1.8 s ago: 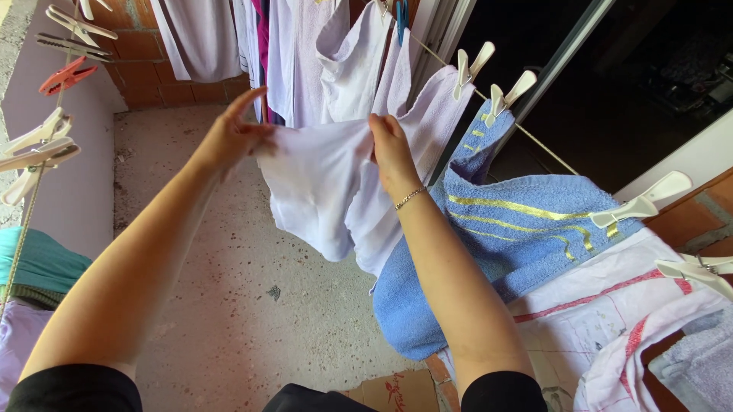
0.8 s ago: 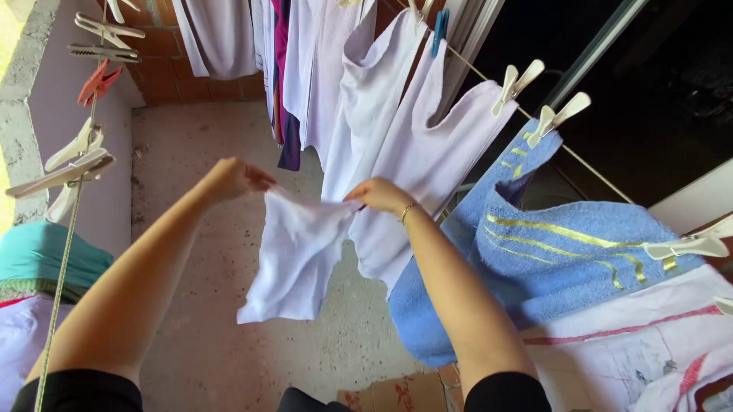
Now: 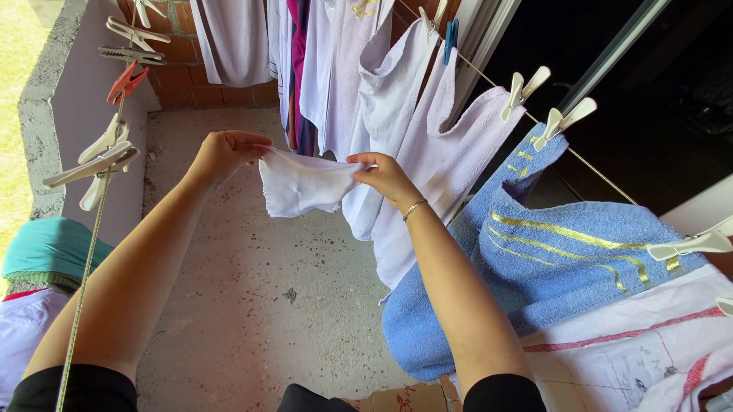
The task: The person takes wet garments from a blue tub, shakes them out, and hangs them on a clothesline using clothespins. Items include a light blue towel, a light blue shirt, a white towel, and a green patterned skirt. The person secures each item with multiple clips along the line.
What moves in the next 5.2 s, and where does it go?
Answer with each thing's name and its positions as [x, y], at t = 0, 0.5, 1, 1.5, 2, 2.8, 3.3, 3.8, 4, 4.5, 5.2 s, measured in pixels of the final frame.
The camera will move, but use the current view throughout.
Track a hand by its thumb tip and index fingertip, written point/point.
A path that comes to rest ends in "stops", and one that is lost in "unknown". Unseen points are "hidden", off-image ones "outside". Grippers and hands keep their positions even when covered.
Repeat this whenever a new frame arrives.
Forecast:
small white cloth: [307, 183] [294, 217] [307, 220] [331, 230] [359, 201] [339, 107] [359, 2] [408, 4] [407, 19] [380, 32] [385, 52]
left hand: [266, 150]/[268, 142] [250, 152]/[255, 145] [259, 225]/[260, 229] [273, 173]/[279, 168] [296, 155]/[302, 147] [308, 41]/[309, 33] outside outside outside outside outside
right hand: [354, 176]/[347, 157] [351, 183]/[343, 171] [360, 242]/[361, 245] [386, 181]/[383, 177] [409, 159]/[403, 155] [386, 76]/[388, 72] outside outside outside outside [422, 20]/[411, 21]

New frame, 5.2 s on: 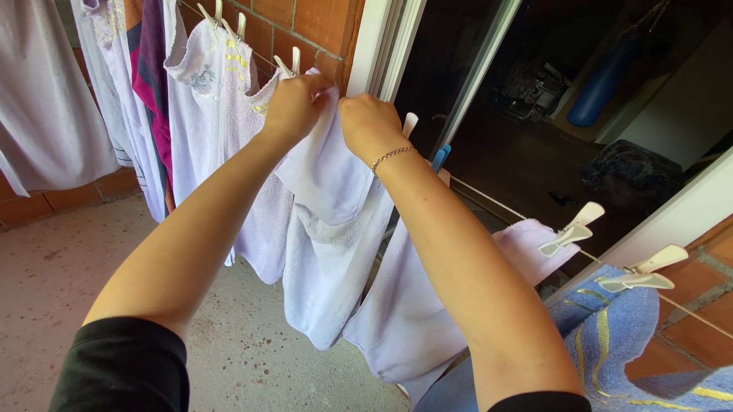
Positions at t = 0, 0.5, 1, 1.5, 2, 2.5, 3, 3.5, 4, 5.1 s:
small white cloth: [326, 162] [327, 151] [339, 157] [360, 152] [357, 156] [335, 165] [333, 150] [336, 159] [349, 168] [369, 171]
left hand: [324, 94]/[335, 90] [312, 83]/[301, 94] [310, 97]/[310, 69] [339, 159]/[323, 155] [346, 150]/[329, 152] [331, 104]/[328, 111] [336, 85]/[340, 90] [326, 92]/[333, 87] [354, 141]/[355, 107] [513, 188]/[533, 150]
right hand: [367, 123]/[351, 124] [365, 132]/[348, 130] [388, 121]/[371, 120] [396, 115]/[391, 121] [385, 118]/[382, 119] [368, 154]/[348, 119] [370, 151]/[357, 122] [388, 135]/[374, 127] [377, 144]/[376, 135] [563, 187]/[568, 131]

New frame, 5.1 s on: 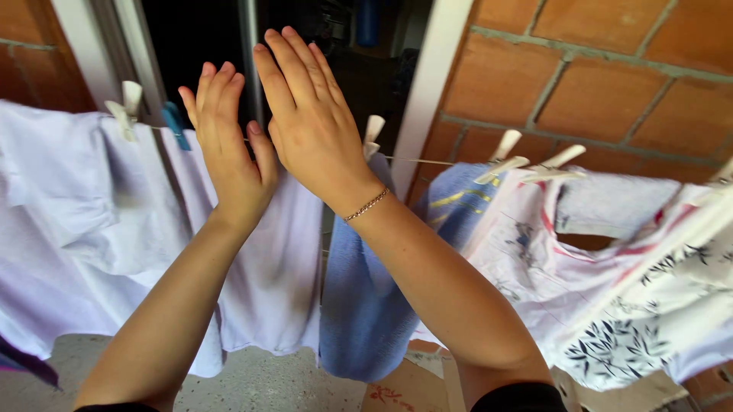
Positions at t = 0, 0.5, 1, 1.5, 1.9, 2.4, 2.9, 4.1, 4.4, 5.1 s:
left hand: [248, 122]/[241, 78] [456, 198]/[471, 163] [611, 285]/[642, 271] outside outside outside outside unknown
right hand: [292, 104]/[259, 49] [530, 157]/[529, 112] outside outside outside outside outside unknown

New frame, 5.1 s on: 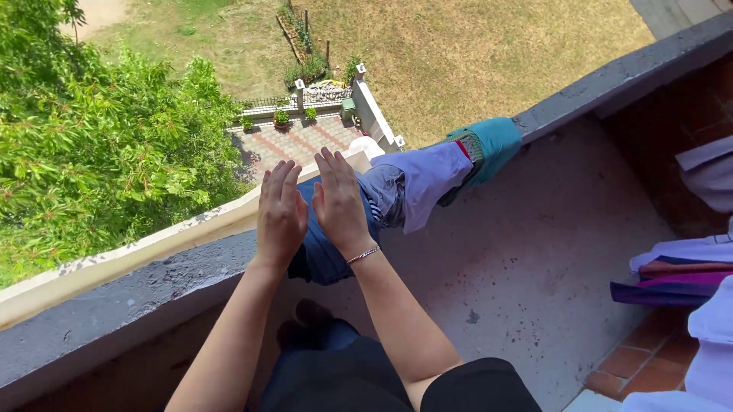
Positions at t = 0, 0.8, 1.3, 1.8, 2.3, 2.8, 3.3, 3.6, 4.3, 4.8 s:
turquoise garment: [495, 143] [495, 143] [495, 143] [495, 143] [495, 143] [495, 143] [481, 152] [532, 122] [623, 124] [671, 117]
left hand: [297, 194]/[299, 166] [451, 189]/[468, 170] [560, 189]/[584, 175] [507, 184]/[520, 174] [476, 168]/[467, 166] [469, 161]/[451, 170] [460, 174]/[441, 179] [520, 174]/[509, 175] [561, 126]/[568, 160] [659, 102]/[659, 137]
right hand: [317, 184]/[315, 155] [501, 206]/[519, 183] [614, 210]/[638, 193] [568, 199]/[577, 186] [513, 173]/[512, 166] [480, 178]/[477, 175] [494, 174]/[474, 180] [543, 153]/[523, 152] [592, 154]/[581, 154] [642, 162]/[625, 153]

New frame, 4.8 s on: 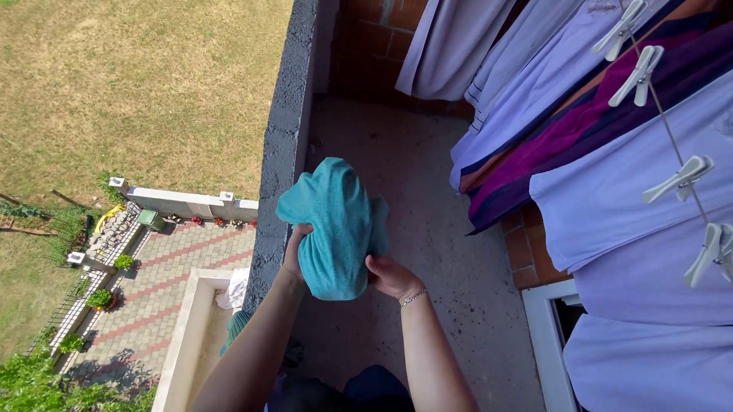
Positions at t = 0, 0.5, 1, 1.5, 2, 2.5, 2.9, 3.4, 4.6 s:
turquoise garment: [336, 229] [352, 176] [394, 110] [439, 74] [437, 52] [407, 46] [407, 21] [403, 9] [410, 10]
left hand: [312, 204]/[353, 214] [322, 148]/[347, 159] [398, 80]/[401, 93] [425, 41]/[419, 52] [421, 23]/[431, 9] outside outside outside outside
right hand: [367, 254]/[347, 252] [369, 216]/[357, 199] [416, 127]/[415, 111] [444, 50]/[448, 37] [458, 2]/outside [465, 16]/[475, 8] outside [515, 65]/[511, 63] outside

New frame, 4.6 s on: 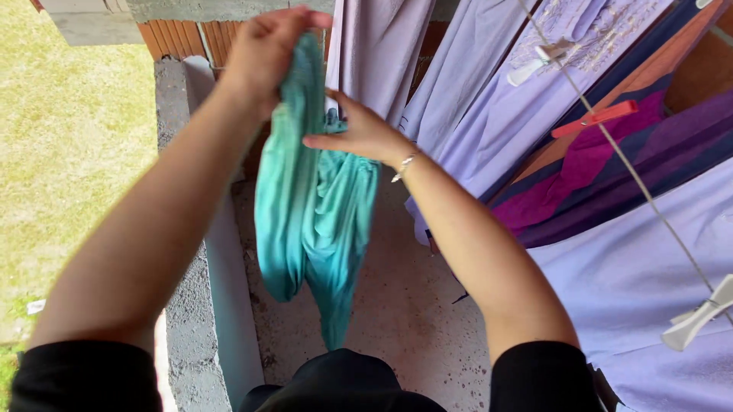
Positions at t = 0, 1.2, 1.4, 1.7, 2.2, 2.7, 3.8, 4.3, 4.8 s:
turquoise garment: [315, 200] [341, 226] [327, 187] [332, 201] [328, 190] [322, 168] [313, 104] [299, 110] [302, 128]
left hand: [305, 8]/[329, 22] [295, 149]/[308, 148] [308, 143]/[319, 143] [336, 199]/[342, 177] [303, 205]/[324, 194] [313, 69]/[318, 80] outside outside/[185, 3] [147, 4]/[151, 8]
right hand: [303, 143]/[321, 88] [396, 242]/[395, 218] [371, 233]/[373, 204] [383, 170]/[344, 171] [328, 156]/[337, 130] [319, 137]/[312, 119] outside outside [470, 7]/outside

